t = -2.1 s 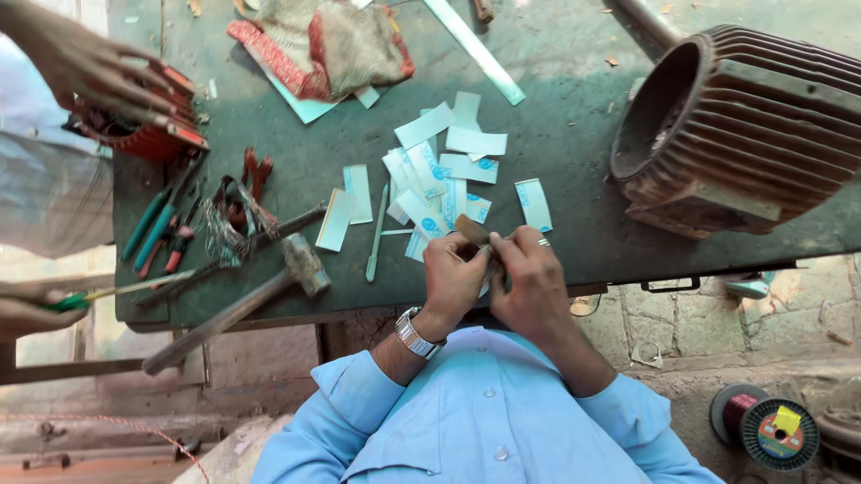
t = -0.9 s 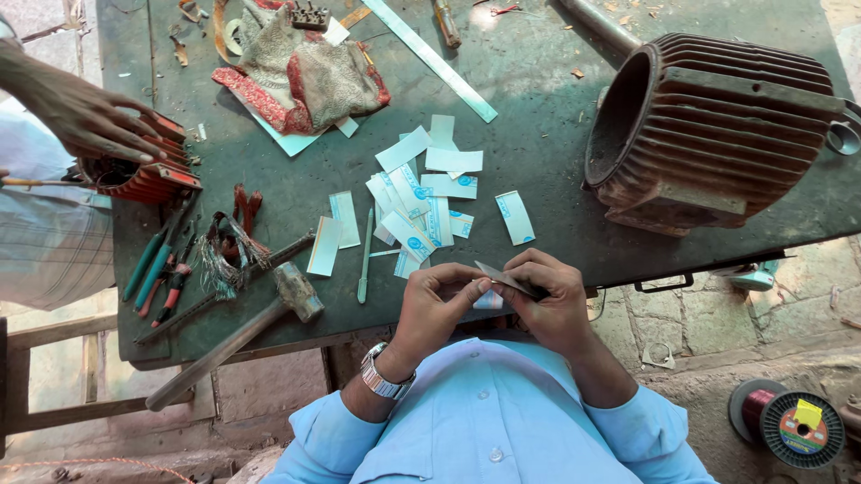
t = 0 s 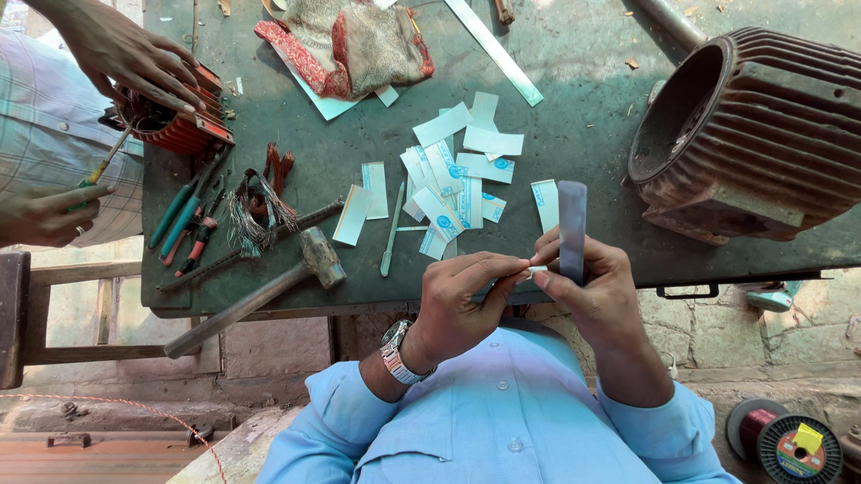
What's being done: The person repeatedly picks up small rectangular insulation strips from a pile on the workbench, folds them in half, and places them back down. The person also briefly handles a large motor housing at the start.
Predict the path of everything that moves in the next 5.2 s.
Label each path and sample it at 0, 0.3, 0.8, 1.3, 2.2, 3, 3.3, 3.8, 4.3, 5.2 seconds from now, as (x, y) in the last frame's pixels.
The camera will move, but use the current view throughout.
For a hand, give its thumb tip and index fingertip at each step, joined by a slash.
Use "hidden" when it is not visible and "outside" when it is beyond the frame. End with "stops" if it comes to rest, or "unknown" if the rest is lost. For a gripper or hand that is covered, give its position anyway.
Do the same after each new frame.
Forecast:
white insulation strip with blue print: (533, 272) (527, 281) (525, 280) (524, 298) (519, 292) (517, 291) (511, 287) (512, 280) (512, 286) (521, 314)
flat metal blade: (572, 231) (584, 231) (590, 238) (587, 229) (565, 230) (575, 216) (545, 247) (509, 244) (513, 242) (507, 268)
left hand: (523, 275)/(525, 264) (521, 276)/(525, 264) (526, 273)/(527, 265) (531, 280)/(529, 270) (524, 285)/(520, 268) (507, 265)/(504, 261) (506, 265)/(500, 261) (509, 268)/(499, 259) (507, 271)/(499, 262) (514, 287)/(509, 285)
right hand: (538, 279)/(538, 266) (539, 279)/(540, 269) (540, 277)/(543, 269) (546, 278)/(543, 272) (542, 273)/(537, 267) (544, 258)/(533, 255) (553, 257)/(542, 249) (527, 271)/(515, 241) (523, 273)/(514, 229) (525, 291)/(499, 254)

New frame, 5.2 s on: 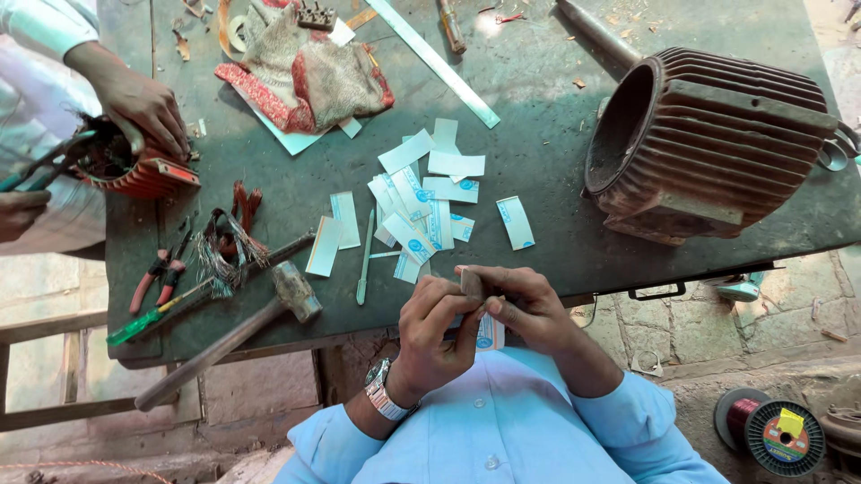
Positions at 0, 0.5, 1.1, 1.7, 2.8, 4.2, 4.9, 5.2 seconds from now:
white insulation strip with blue print: (490, 329) (496, 336) (441, 296) (470, 323) (453, 296) (447, 279) (422, 266) (429, 262)
flat metal blade: (472, 286) (478, 284) (538, 245) (454, 285) (473, 247) hidden (463, 253) (471, 247)
left hand: (480, 304)/(475, 302) (486, 306)/(481, 304) (423, 288)/(420, 284) (469, 310)/(460, 299) (465, 290)/(443, 228) (471, 311)/(473, 312) (433, 293)/(440, 309) (444, 296)/(448, 288)
right hand: (491, 307)/(465, 273) (500, 298)/(468, 286) (545, 265)/(530, 231) (477, 306)/(451, 274) (483, 284)/(472, 237) (478, 295)/(452, 278) (472, 294)/(462, 237) (456, 291)/(461, 235)

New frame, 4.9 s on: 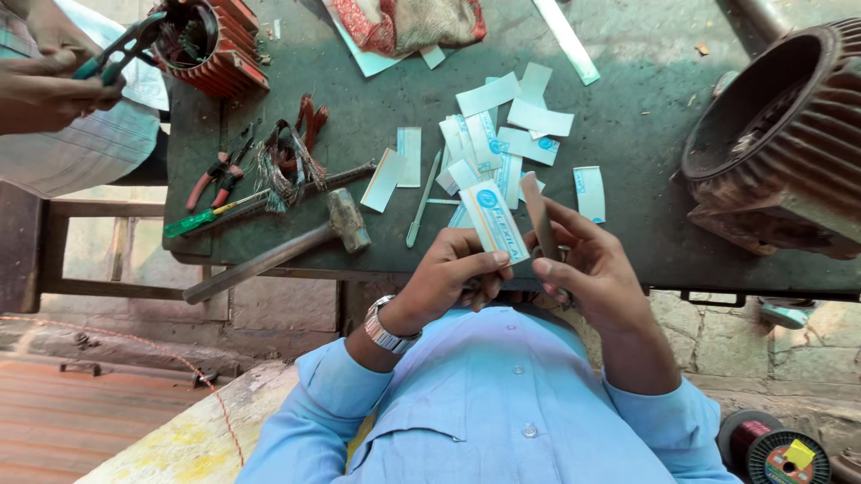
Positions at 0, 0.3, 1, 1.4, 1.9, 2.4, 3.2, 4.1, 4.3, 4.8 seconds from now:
white insulation strip with blue print: (494, 225) (499, 221) (485, 210) (493, 262) stops
flat metal blade: (540, 219) (548, 215) (526, 224) (505, 220) (500, 219) (498, 222) stops
left hand: (500, 254)/(502, 273) (509, 260)/(513, 253) (483, 202)/(490, 190) (508, 243)/(511, 228) (512, 239)/(519, 233) (513, 241)/(518, 230) (513, 241)/(516, 232) (509, 240)/(511, 234) stops
right hand: (541, 265)/(540, 202) (522, 257)/(538, 199) (514, 259)/(525, 212) (532, 247)/(529, 218) (529, 246)/(526, 232) (527, 247)/(525, 232) (526, 249)/(524, 232) stops

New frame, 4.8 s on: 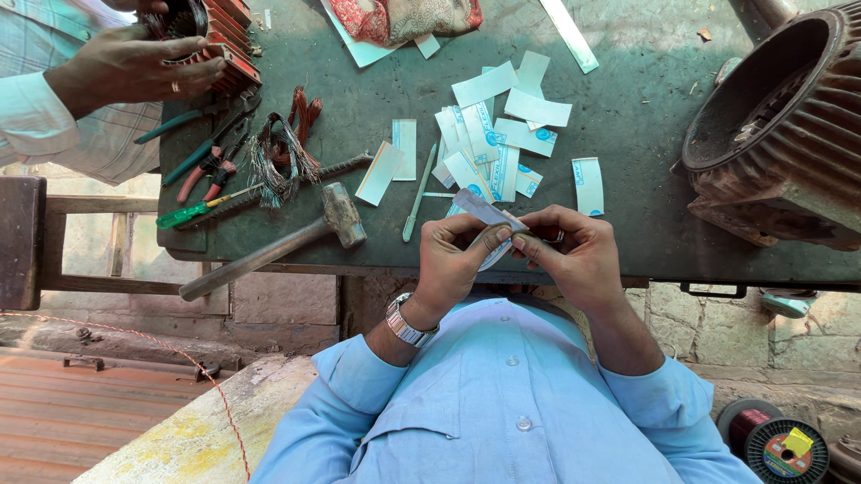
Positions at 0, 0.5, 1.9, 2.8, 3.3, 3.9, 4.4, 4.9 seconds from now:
white insulation strip with blue print: (495, 250) (501, 247) (489, 250) (506, 237) (514, 245) (521, 252) stops
flat metal blade: (491, 215) (494, 215) (495, 216) (552, 226) (572, 218) (583, 196) (600, 198) (594, 205)
left hand: (506, 233)/(508, 227) (509, 233)/(511, 225) (494, 225)/(495, 218) (503, 241)/(502, 230) (511, 245)/(513, 234) (512, 250)/(516, 239) stops
right hand: (520, 241)/(518, 224) (518, 239)/(514, 207) (517, 246)/(510, 219) (516, 240)/(515, 231) (519, 246)/(523, 236) (526, 252)/(528, 241) (534, 248)/(538, 243) (534, 257)/(535, 246)

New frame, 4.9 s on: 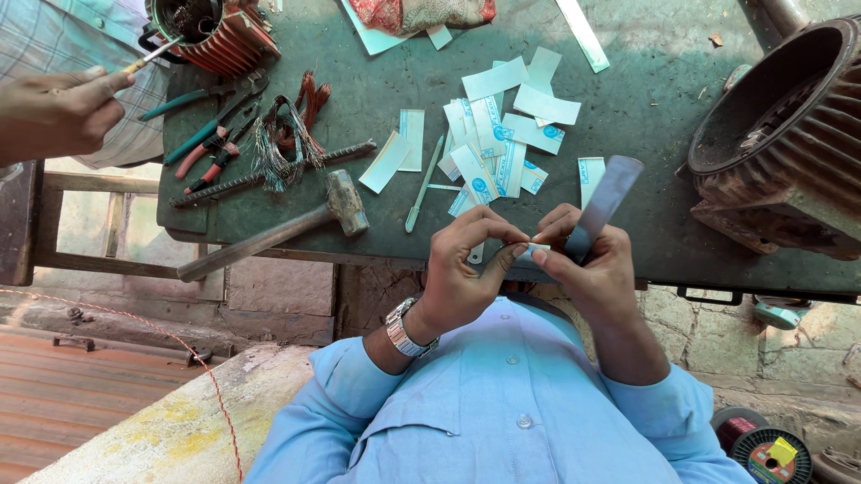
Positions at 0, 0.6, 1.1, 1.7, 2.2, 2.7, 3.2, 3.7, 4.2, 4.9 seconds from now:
white insulation strip with blue print: (531, 251) (527, 264) (526, 248) (515, 263) (516, 265) (521, 255) (520, 274) (525, 256) (524, 252) (526, 264)
flat metal blade: (603, 207) (605, 216) (593, 203) (566, 232) (582, 206) (572, 207) (583, 196) (543, 211) (523, 217) (528, 216)
right hand: (539, 256)/(541, 245) (539, 248)/(543, 245) (540, 254)/(541, 247) (535, 248)/(541, 246) (543, 251)/(537, 245) (537, 242)/(541, 233) (554, 243)/(543, 242) (541, 245)/(538, 209) (539, 239)/(518, 209) (546, 233)/(523, 220)

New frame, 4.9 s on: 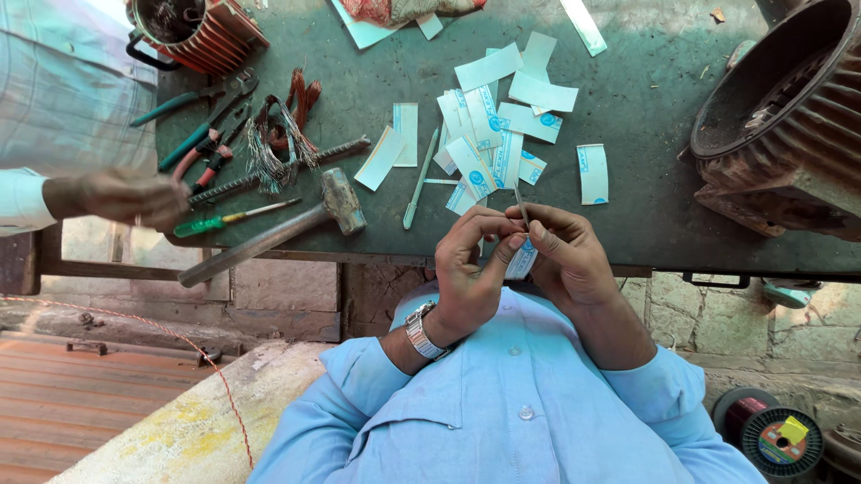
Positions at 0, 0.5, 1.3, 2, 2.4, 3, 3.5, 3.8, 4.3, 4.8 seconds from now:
white insulation strip with blue print: (521, 259) (490, 238) (497, 253) (314, 305) (378, 308) (478, 254) (540, 224) (541, 232) (546, 244) (547, 244)
flat metal blade: (522, 211) (594, 182) (452, 223) (362, 249) (390, 255) (524, 227) (552, 235) (570, 241) hidden hidden
left hand: (520, 237)/(517, 231) (479, 226)/(476, 222) (477, 236)/(474, 236) (292, 285)/(295, 278) (379, 289)/(384, 273) (486, 259)/(480, 233) (541, 269)/(544, 263) (548, 268)/(554, 264) (556, 282)/(560, 281) (555, 285)/(558, 285)
right hand: (540, 228)/(517, 215) (591, 218)/(585, 182) (585, 232)/(561, 200) (379, 270)/(376, 248) (405, 286)/(394, 269) (518, 256)/(519, 247) (554, 265)/(553, 264) (576, 266)/(555, 225) (572, 271)/(539, 247) (573, 271)/(534, 253)

